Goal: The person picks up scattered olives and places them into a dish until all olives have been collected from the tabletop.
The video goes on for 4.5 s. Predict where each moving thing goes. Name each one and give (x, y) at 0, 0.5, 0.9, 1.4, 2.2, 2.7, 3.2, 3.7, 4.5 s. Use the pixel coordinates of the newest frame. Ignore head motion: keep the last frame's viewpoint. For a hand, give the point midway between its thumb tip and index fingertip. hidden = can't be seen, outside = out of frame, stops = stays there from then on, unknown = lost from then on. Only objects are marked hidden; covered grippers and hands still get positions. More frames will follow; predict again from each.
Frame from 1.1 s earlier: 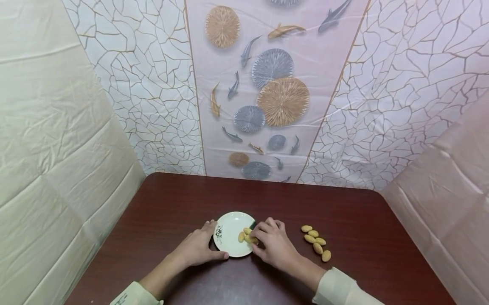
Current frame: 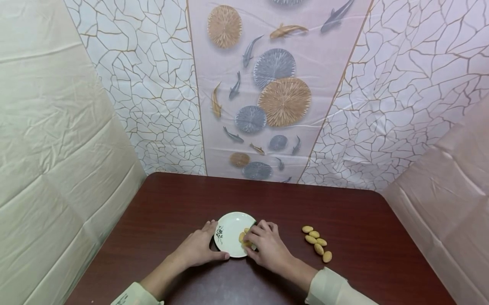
right hand: (249, 244) (249, 245) (249, 245) (254, 240) (280, 240) (290, 240) (300, 238) (307, 237) (312, 239)

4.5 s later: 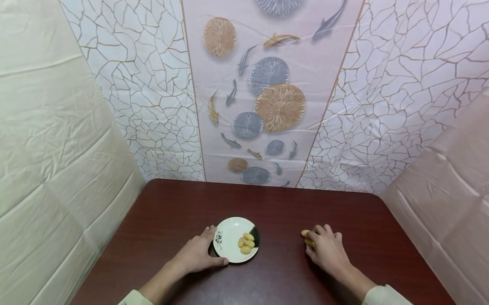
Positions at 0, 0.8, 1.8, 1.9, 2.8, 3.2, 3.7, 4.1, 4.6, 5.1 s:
yellow olive: (309, 242) (300, 241) (275, 235) (273, 235) (261, 232) (256, 231) (248, 231) (242, 233) (239, 232) (238, 231)
right hand: (310, 242) (299, 240) (276, 235) (274, 235) (262, 232) (257, 231) (250, 232) (245, 234) (242, 232) (241, 232)

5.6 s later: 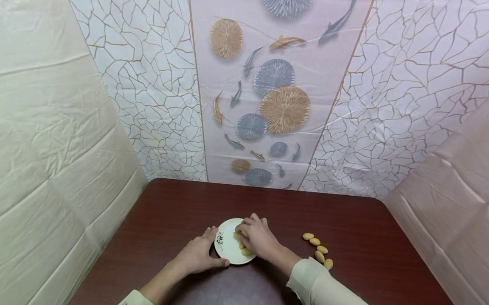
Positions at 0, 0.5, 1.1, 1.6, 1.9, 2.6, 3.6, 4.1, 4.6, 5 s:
yellow olive: (308, 236) (308, 236) (308, 236) (308, 236) (308, 236) (308, 236) (308, 236) (306, 235) (296, 234) (290, 234)
right hand: (242, 234) (241, 233) (250, 233) (270, 236) (285, 235) (309, 234) (309, 235) (306, 235) (296, 235) (291, 234)

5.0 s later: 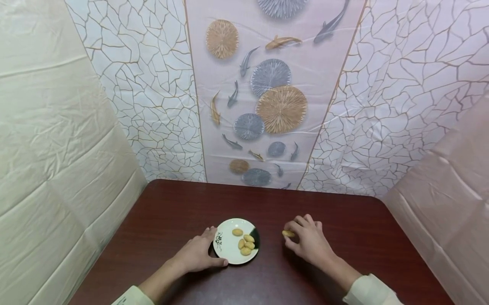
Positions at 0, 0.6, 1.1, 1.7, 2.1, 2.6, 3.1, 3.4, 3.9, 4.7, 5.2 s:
yellow olive: (288, 233) (273, 235) (262, 237) (248, 239) (241, 240) (236, 239) stops
right hand: (289, 233) (274, 235) (264, 237) (250, 240) (244, 241) (239, 239) (237, 239) (237, 238) (237, 237) (239, 235) (254, 233)

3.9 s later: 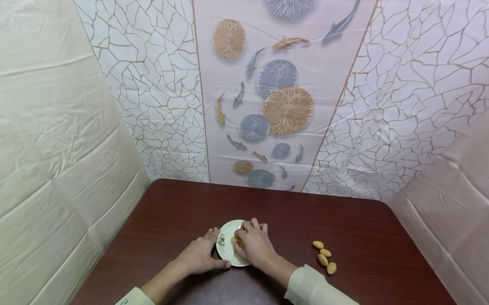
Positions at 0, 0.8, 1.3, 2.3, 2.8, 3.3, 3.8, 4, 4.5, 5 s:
yellow olive: (318, 245) (318, 245) (318, 245) (318, 245) (318, 245) (318, 245) (318, 244) (318, 244) (314, 243) (304, 241)
right hand: (240, 239) (243, 237) (257, 236) (291, 235) (305, 240) (314, 243) (317, 243) (317, 243) (313, 242) (306, 240)

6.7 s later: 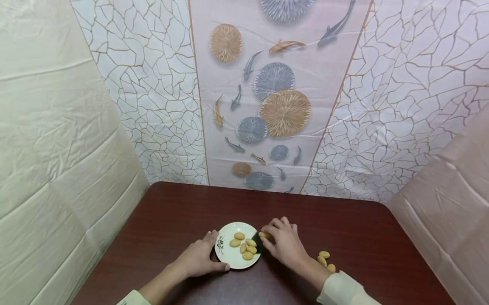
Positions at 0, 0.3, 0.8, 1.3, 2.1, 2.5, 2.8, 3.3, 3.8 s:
yellow olive: (264, 235) (259, 234) (252, 234) stops
right hand: (265, 234) (260, 234) (254, 233) (252, 232) (251, 232) (251, 231) (252, 230) (264, 233) (282, 240)

